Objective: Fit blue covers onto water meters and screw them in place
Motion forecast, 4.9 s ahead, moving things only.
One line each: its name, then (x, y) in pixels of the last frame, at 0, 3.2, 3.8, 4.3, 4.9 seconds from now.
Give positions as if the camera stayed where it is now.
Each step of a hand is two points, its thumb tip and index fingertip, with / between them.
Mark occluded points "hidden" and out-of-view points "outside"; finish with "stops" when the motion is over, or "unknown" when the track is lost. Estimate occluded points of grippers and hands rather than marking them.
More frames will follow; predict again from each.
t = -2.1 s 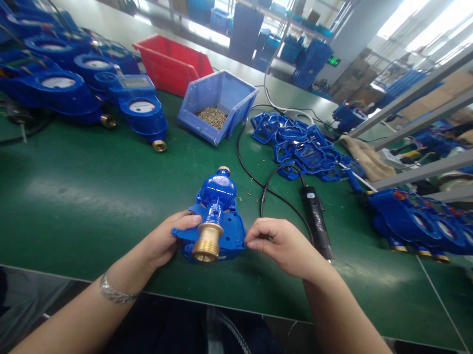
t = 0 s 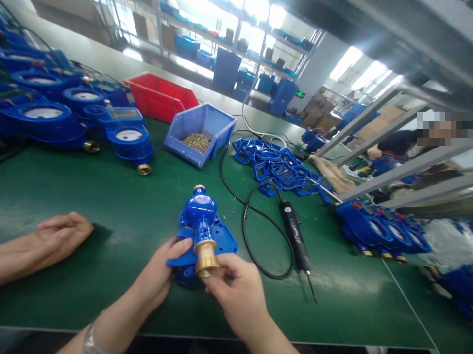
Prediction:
blue water meter with brass fittings: (201, 239) hidden (208, 247) (203, 237) (207, 235)
stack of blue plastic covers: (281, 170) (38, 167) outside stops
right hand: (205, 273)/(206, 274) (60, 179)/(62, 141) unknown

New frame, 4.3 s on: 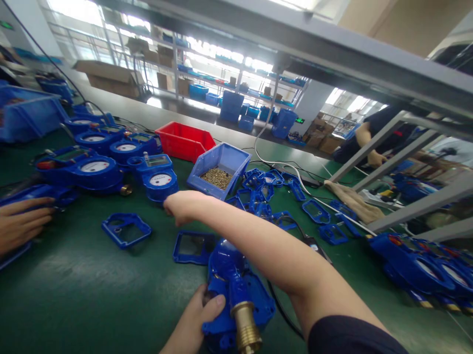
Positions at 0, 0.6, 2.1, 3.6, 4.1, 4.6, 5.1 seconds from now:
blue water meter with brass fittings: (234, 293) (236, 288) (235, 293) (232, 290) (236, 300) (234, 316) (230, 323)
bunch of blue plastic covers: hidden (255, 219) (267, 210) (112, 220) stops
left hand: (222, 288)/(225, 285) (222, 292)/(223, 286) (217, 291)/(222, 276) (221, 291)/(223, 284) (229, 302)/(232, 300) (226, 323)/(228, 319) (222, 331)/(224, 320)
right hand: (179, 225)/(171, 221) (214, 197)/(219, 194) (265, 204)/(267, 206) (171, 212)/(149, 212) unknown

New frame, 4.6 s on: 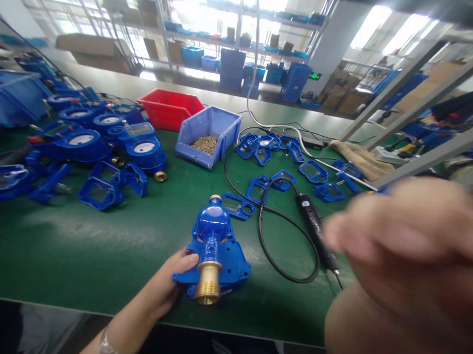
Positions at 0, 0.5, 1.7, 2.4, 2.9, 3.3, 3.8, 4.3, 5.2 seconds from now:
blue water meter with brass fittings: (212, 252) (209, 256) (210, 280) (203, 281) (214, 261) (217, 262) (217, 258) (219, 252) (228, 255)
black electric screwdriver: (316, 230) (316, 230) (316, 230) (316, 230) (316, 230) (316, 230) (316, 230) (317, 224) (272, 189)
small brass screw: hidden hidden hidden (242, 185) (266, 226) (274, 244) (246, 222) hidden hidden
left hand: (202, 255)/(209, 255) (198, 260)/(206, 256) (197, 288)/(202, 248) (193, 288)/(199, 251) (201, 276)/(201, 247) (205, 279)/(201, 249) (204, 271)/(204, 246) (209, 257)/(218, 246) (216, 256)/(222, 245)
right hand: (324, 192)/(307, 194) (236, 180)/(240, 179) (243, 180)/(241, 179) (247, 179)/(242, 181) (267, 225)/(271, 219) (276, 246)/(281, 240) (251, 226)/(246, 219) (310, 221)/(324, 207) (253, 202)/(265, 182)

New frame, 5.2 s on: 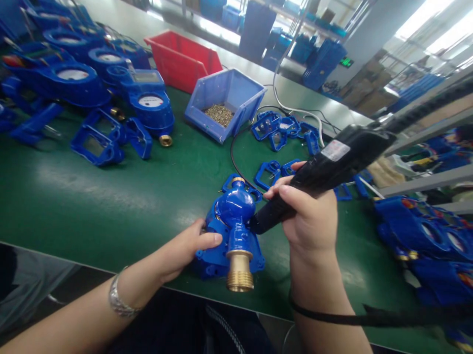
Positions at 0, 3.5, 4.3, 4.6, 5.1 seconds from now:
blue water meter with brass fittings: (235, 236) (234, 260) (243, 249) (241, 248) (239, 232)
left hand: (226, 236)/(227, 224) (222, 243)/(226, 234) (236, 238)/(234, 229) (237, 239)/(239, 223) (241, 243)/(242, 227)
right hand: (285, 188)/(301, 167) (306, 346)/(290, 261) unknown

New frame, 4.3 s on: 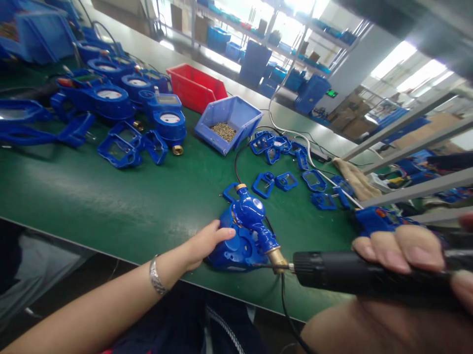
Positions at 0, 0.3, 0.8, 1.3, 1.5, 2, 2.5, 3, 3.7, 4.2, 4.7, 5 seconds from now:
blue water meter with brass fittings: (245, 234) (245, 232) (243, 222) (244, 224) (245, 224) (247, 235) (247, 235) (247, 235) (245, 234) (244, 233) (245, 231) (241, 229)
black electric screwdriver: (377, 275) (337, 223) (300, 213) (289, 217) (298, 217) (320, 217) (335, 234) (339, 236) (317, 204) (309, 199) (307, 184) (297, 182)
left hand: (238, 230)/(234, 227) (240, 230)/(239, 223) (242, 234)/(242, 225) (241, 234)/(237, 226) (241, 234)/(237, 227) (222, 195)/(221, 195) (238, 217)/(231, 223) (246, 226)/(235, 227) (236, 222)/(226, 213) (242, 237)/(237, 227) (244, 238)/(231, 223) (243, 235)/(240, 223)
right hand: (450, 254)/outside (327, 217)/(350, 179) (276, 215)/(290, 194) (276, 219)/(289, 197) (274, 220)/(288, 196) (273, 225)/(289, 197) (367, 231)/(379, 188) (370, 225)/(381, 195) (311, 193)/(335, 176) (310, 184)/(325, 174) (278, 180)/(302, 175) (271, 185)/(288, 180)

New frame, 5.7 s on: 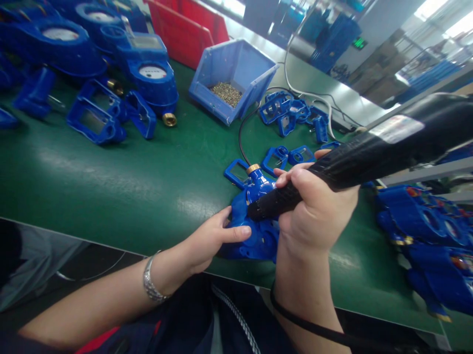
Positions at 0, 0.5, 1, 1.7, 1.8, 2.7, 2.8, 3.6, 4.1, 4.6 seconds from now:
blue water meter with brass fittings: (253, 218) (265, 228) (273, 232) (282, 245) (273, 244) (228, 200) (234, 206) (239, 207) (242, 206) (238, 207)
black electric screwdriver: (355, 162) (427, 183) (427, 217) (347, 217) stops
blue plastic cover: (237, 173) (237, 173) (237, 173) (237, 173) (237, 173) (268, 170) (272, 169) (276, 168) stops
left hand: (257, 228)/(252, 208) (266, 242)/(251, 215) (222, 231)/(252, 214) (269, 250)/(280, 249) (256, 246)/(268, 250) (231, 202)/(227, 183) (235, 208)/(230, 190) (237, 192)/(222, 167) (230, 182)/(216, 168) (230, 188)/(228, 172)
right hand: (294, 168)/(319, 157) (330, 184)/(360, 153) (407, 193)/(397, 199) (406, 202)/(413, 195) (419, 187)/(426, 178) (280, 182)/(278, 176) (274, 186)/(276, 176) unknown

